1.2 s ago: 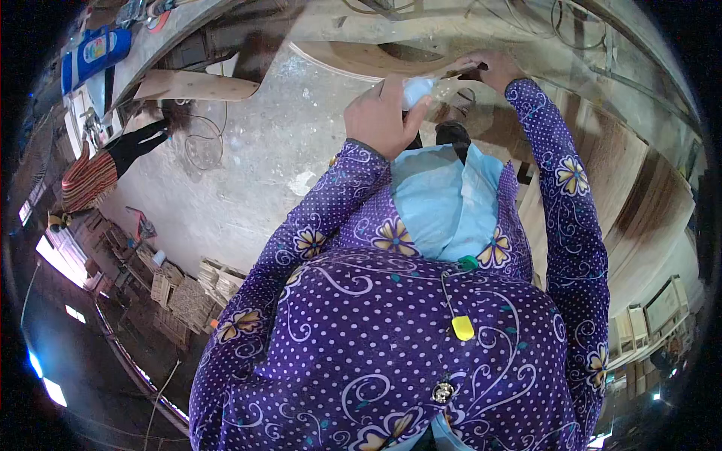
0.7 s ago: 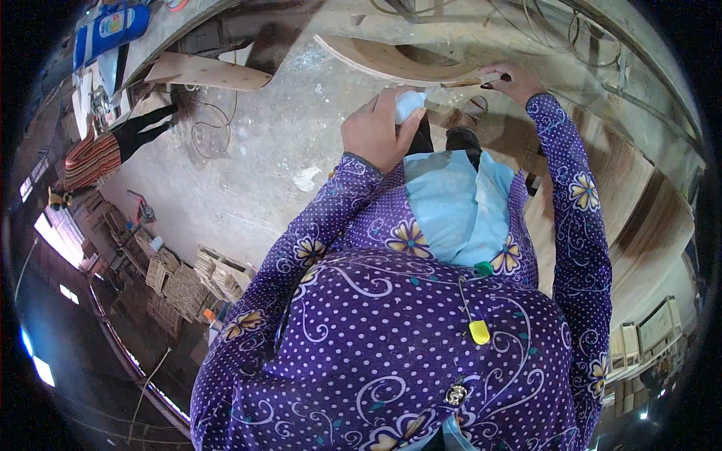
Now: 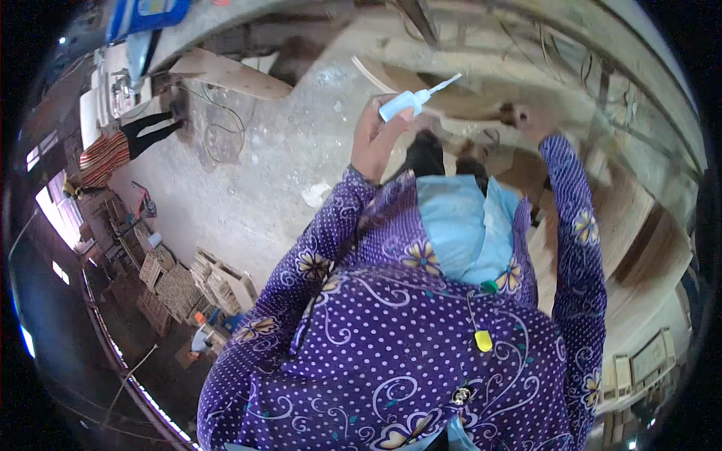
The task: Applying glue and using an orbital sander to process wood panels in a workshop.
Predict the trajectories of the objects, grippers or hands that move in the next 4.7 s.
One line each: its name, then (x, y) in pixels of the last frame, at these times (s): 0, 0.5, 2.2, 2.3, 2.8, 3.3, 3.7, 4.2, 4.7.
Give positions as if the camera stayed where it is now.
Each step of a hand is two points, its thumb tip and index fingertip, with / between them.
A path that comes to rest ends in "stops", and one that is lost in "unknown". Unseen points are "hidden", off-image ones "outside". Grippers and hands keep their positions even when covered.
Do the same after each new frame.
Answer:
small white plastic glue bottle: (402, 106) outside hidden hidden hidden hidden hidden hidden hidden
curved plywood panel: (442, 106) (450, 110) (455, 116) (456, 116) (449, 113) (445, 111) stops
left hand: (408, 114)/(405, 100) outside (440, 125)/(441, 121) (440, 127)/(443, 123) (423, 122)/(431, 117) (436, 154)/(446, 118) (432, 154)/(449, 122) (433, 156)/(436, 116) (436, 157)/(443, 120)
right hand: (516, 123)/(516, 112) (520, 133)/(518, 122) stops

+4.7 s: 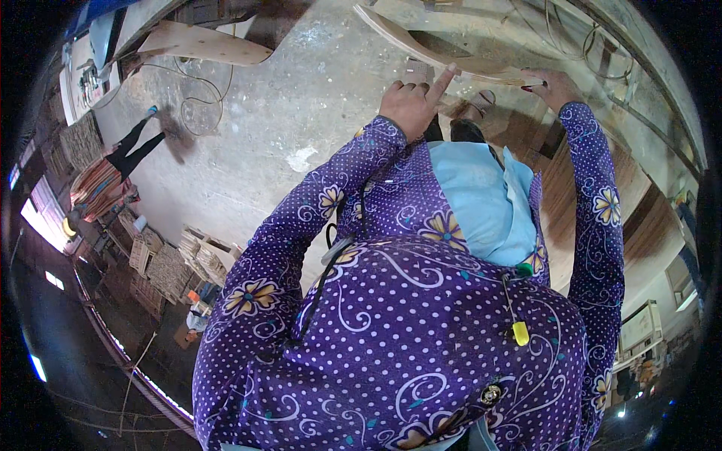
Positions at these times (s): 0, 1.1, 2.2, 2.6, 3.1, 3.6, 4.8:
curved plywood panel: (444, 59) (444, 61) (444, 62) (442, 59) (452, 57) (442, 59) (467, 65)
right hand: (533, 89)/(522, 70) (534, 89)/(526, 71) (531, 89)/(521, 71) (533, 86)/(522, 67) (537, 88)/(538, 84) (531, 96)/(530, 84) (534, 91)/(529, 76)

